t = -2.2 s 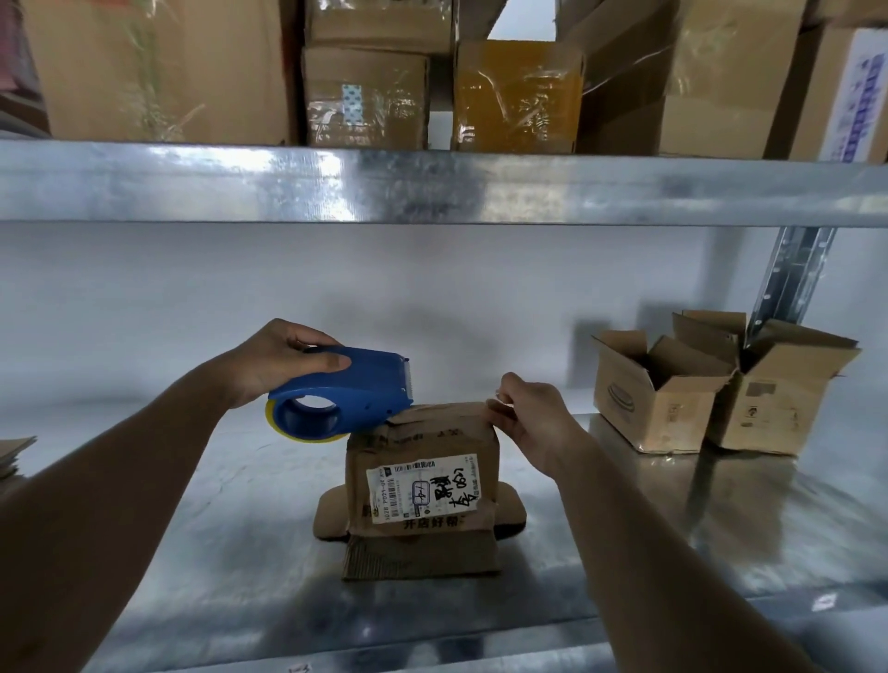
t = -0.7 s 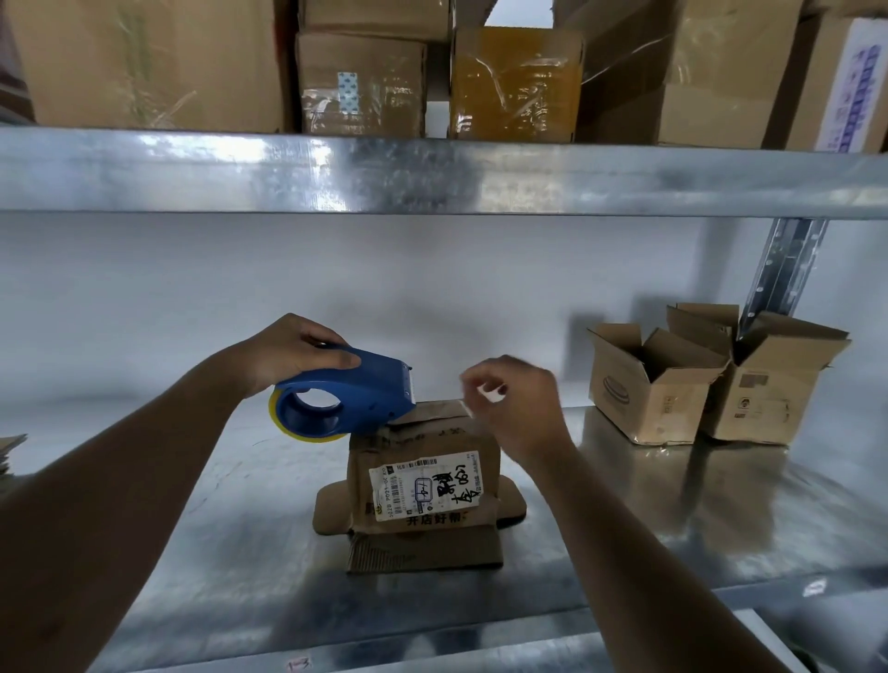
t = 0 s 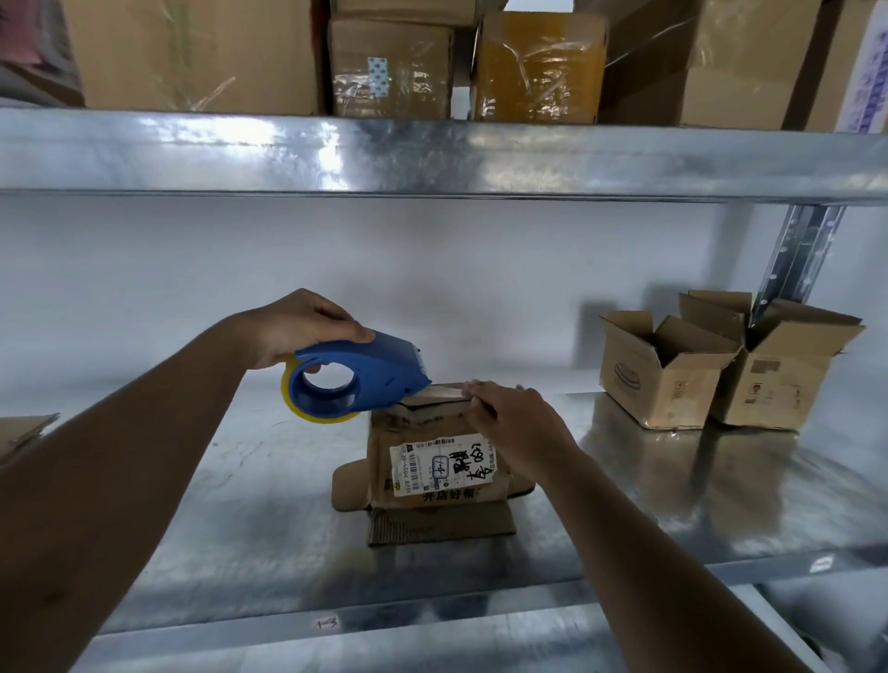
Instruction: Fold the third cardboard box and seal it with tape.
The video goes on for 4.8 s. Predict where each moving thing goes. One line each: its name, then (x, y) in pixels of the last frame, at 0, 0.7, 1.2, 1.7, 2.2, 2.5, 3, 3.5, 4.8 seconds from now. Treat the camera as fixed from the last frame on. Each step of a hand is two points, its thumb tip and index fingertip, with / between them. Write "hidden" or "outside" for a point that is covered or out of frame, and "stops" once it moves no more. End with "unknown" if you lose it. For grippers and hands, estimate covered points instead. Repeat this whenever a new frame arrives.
blue tape dispenser: (355, 375) (308, 399) (298, 406) (279, 421) (288, 433) (290, 435) (289, 431) (281, 434) (278, 436)
left hand: (371, 335)/(366, 345) (323, 376)/(319, 365) (303, 370)/(306, 372) (281, 395)/(283, 390) (283, 404)/(288, 403) (284, 406)/(290, 403) (288, 409)/(293, 398) (281, 406)/(285, 398) (295, 432)/(287, 412)
right hand: (470, 394)/(461, 390) (448, 398)/(456, 410) (413, 409)/(412, 390) (388, 391)/(397, 389) (371, 388)/(397, 391) (367, 394)/(397, 370) (368, 403)/(401, 372) stops

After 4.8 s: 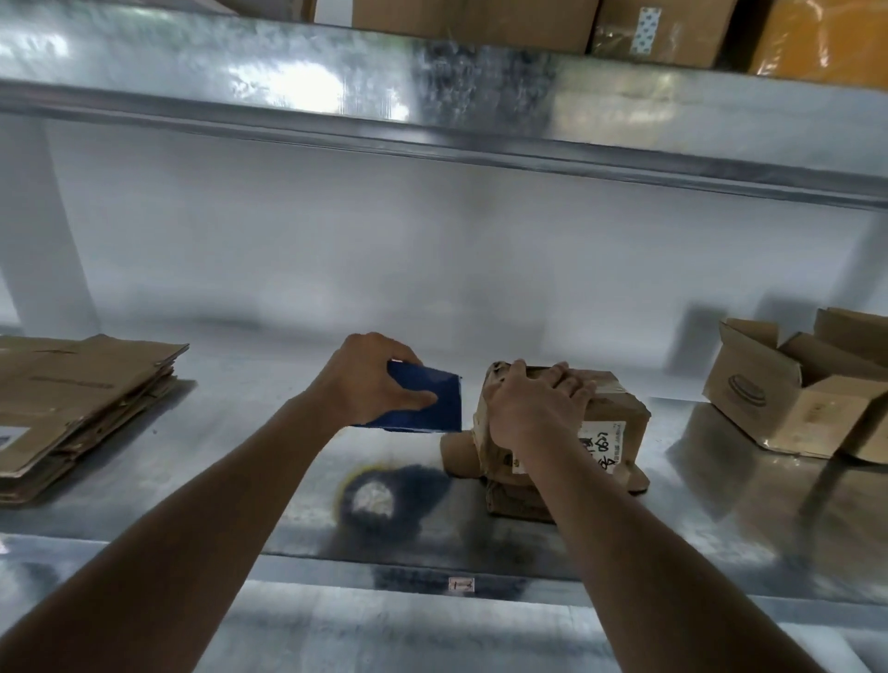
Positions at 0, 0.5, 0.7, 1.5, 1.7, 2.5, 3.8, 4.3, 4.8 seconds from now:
blue tape dispenser: (413, 398) (419, 402) (418, 408) (394, 428) (395, 426) (439, 389) (483, 415) (466, 389) (418, 373)
small cardboard box with white label: (561, 434) (565, 432) (565, 436) (542, 423) (531, 420) (531, 439) stops
left hand: (432, 397)/(422, 376) (433, 398)/(422, 381) (433, 407)/(424, 382) (389, 444)/(390, 419) (382, 454)/(378, 430) (417, 419)/(418, 395) (464, 439)/(487, 369) (457, 402)/(477, 334) (409, 376)/(432, 329)
right hand: (497, 382)/(524, 355) (505, 378)/(512, 377) (506, 383)/(518, 365) (531, 389)/(510, 359) (549, 403)/(519, 363) (546, 388)/(538, 358) (566, 397)/(560, 393) (613, 380)/(596, 382) (620, 385)/(609, 391)

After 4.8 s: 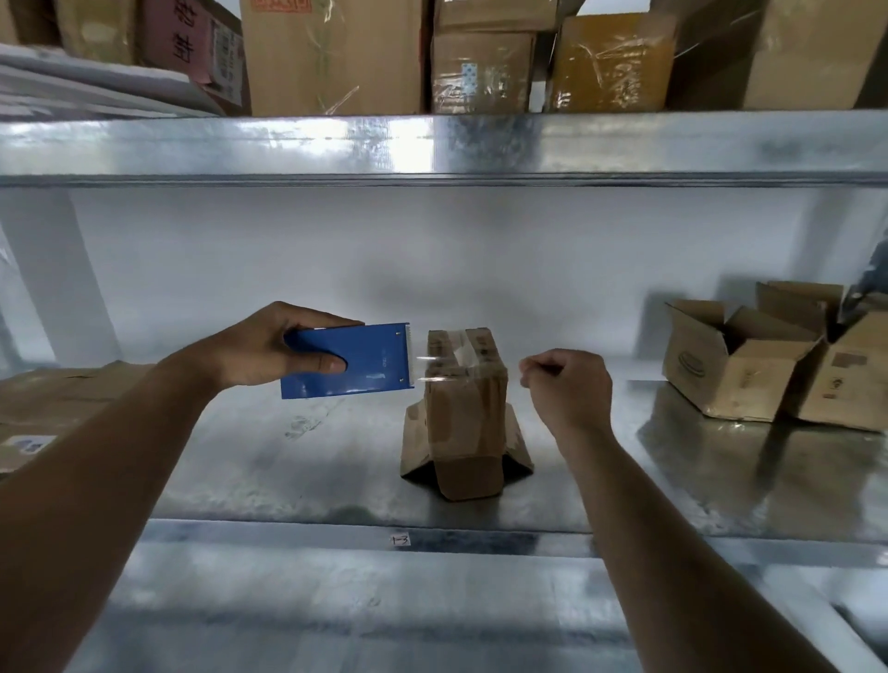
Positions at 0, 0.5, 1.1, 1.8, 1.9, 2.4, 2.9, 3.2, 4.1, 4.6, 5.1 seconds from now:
blue tape dispenser: (347, 361) (351, 379) (363, 392) (360, 402) (359, 403) (358, 404) (355, 408) (347, 408) (366, 407) (346, 409) (355, 406)
left hand: (337, 363)/(359, 325) (343, 380)/(363, 347) (355, 393)/(375, 363) (354, 408)/(375, 365) (355, 409)/(376, 366) (354, 410)/(374, 366) (347, 417)/(367, 374) (335, 416)/(354, 373) (370, 409)/(385, 369) (340, 419)/(349, 379) (350, 412)/(357, 372)
right hand: (528, 361)/(519, 366) (512, 388)/(512, 389) (510, 388)/(523, 376) (436, 387)/(441, 371) (439, 389)/(446, 373) (436, 392)/(445, 377) (437, 391)/(444, 375) (438, 393)/(445, 378) (412, 389)/(445, 383) (414, 396)/(438, 395) (454, 388)/(461, 362)

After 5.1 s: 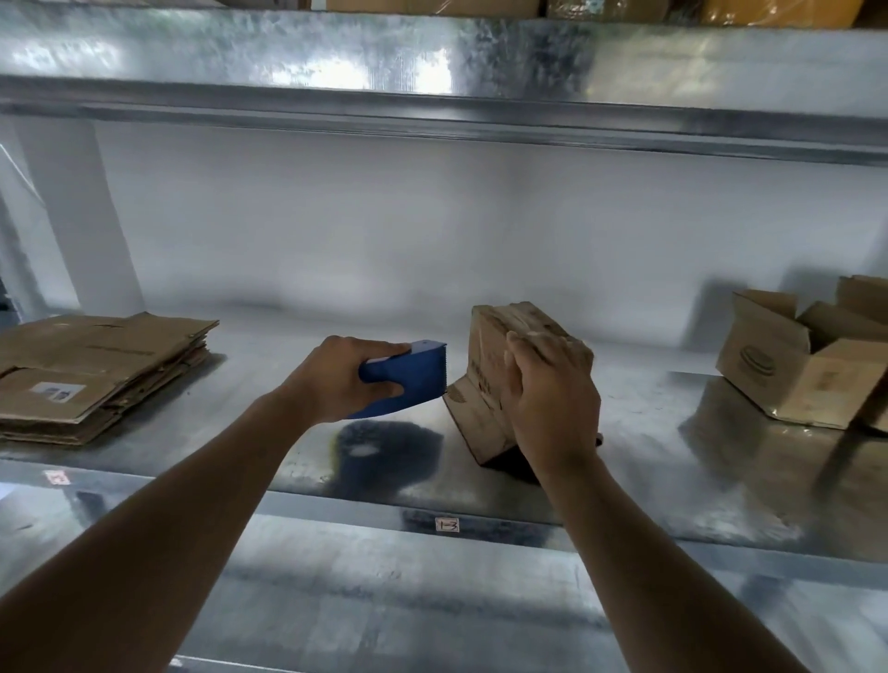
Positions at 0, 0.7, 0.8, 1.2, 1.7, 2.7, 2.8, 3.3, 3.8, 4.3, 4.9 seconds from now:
blue tape dispenser: (400, 379) (395, 352) (390, 352) (366, 346) (367, 340) (401, 334) (404, 338) (402, 338) (379, 326) (387, 326) (397, 336)
small cardboard box with white label: (519, 389) (508, 390) (518, 389) (537, 383) (514, 383) (483, 377) stops
left hand: (395, 384)/(403, 342) (390, 359)/(407, 316) (384, 360)/(401, 314) (357, 360)/(378, 312) (356, 351)/(377, 303) (375, 344)/(405, 291) (379, 348)/(405, 297) (386, 343)/(414, 294) (367, 329)/(393, 284) (377, 328)/(406, 289) (388, 337)/(417, 299)
right hand: (511, 367)/(521, 340) (560, 383)/(533, 337) (574, 382)/(551, 334) (451, 349)/(483, 320) (470, 356)/(471, 330) (479, 328)/(469, 305) (482, 329)/(475, 309) (505, 332)/(497, 315) (547, 341)/(553, 338) (541, 350)/(537, 344) (536, 354)/(539, 338)

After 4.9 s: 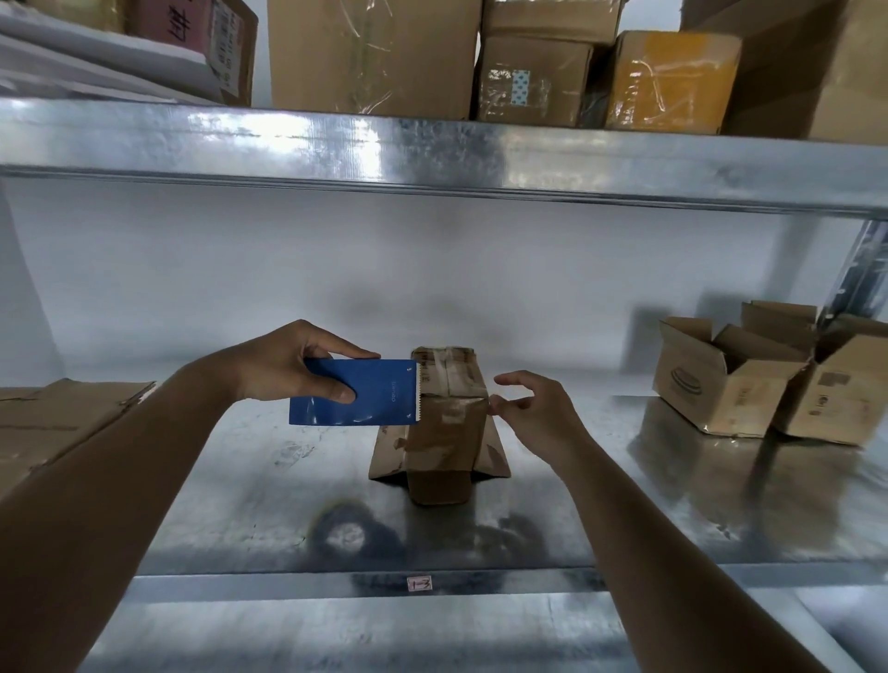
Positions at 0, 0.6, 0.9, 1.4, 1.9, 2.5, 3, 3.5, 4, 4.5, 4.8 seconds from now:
blue tape dispenser: (355, 391) (354, 391) (346, 402) (318, 404) (333, 408) (353, 404) (351, 407) (357, 403) (332, 408) (339, 433) (336, 435)
small cardboard box with white label: (444, 423) (441, 421) (436, 422) (423, 420) (418, 419) stops
left hand: (346, 394)/(373, 353) (345, 395)/(371, 353) (336, 407)/(363, 365) (310, 410)/(333, 369) (326, 411)/(347, 373) (341, 407)/(363, 371) (336, 411)/(356, 372) (342, 409)/(361, 369) (325, 412)/(332, 374) (336, 432)/(345, 392) (333, 434)/(342, 392)
right hand: (492, 397)/(494, 380) (452, 392)/(446, 377) (460, 422)/(444, 390) (410, 391)/(440, 365) (389, 397)/(424, 368) (394, 390)/(417, 377) (391, 394)/(417, 379) (395, 391)/(420, 382) (396, 395)/(421, 380) (406, 385)/(425, 369) (407, 385)/(426, 370)

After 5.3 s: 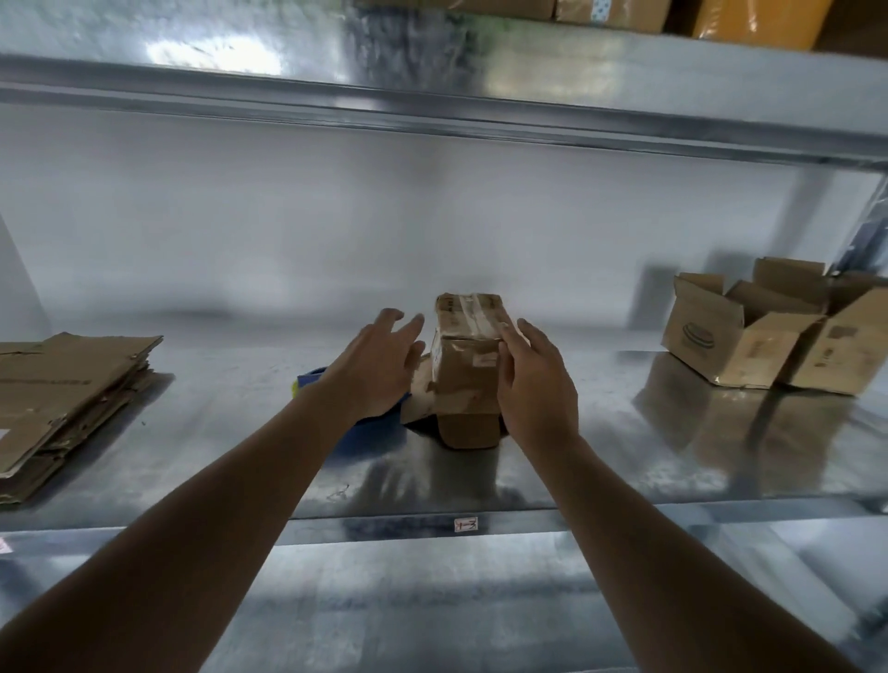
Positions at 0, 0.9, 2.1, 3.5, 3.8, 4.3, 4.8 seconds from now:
small cardboard box with white label: (468, 370) (480, 373) (481, 372) (506, 372) stops
left hand: (417, 343)/(421, 314) (445, 345)/(458, 337) (448, 379)/(462, 327) (473, 355)/(475, 313) (488, 355)/(480, 322) (490, 360)/(485, 334) (440, 378)/(474, 317)
right hand: (505, 350)/(505, 324) (524, 357)/(524, 341) (527, 358)/(527, 342) (560, 334)/(563, 323) (562, 341)/(564, 337) (526, 353)/(528, 344) (497, 353)/(523, 325)

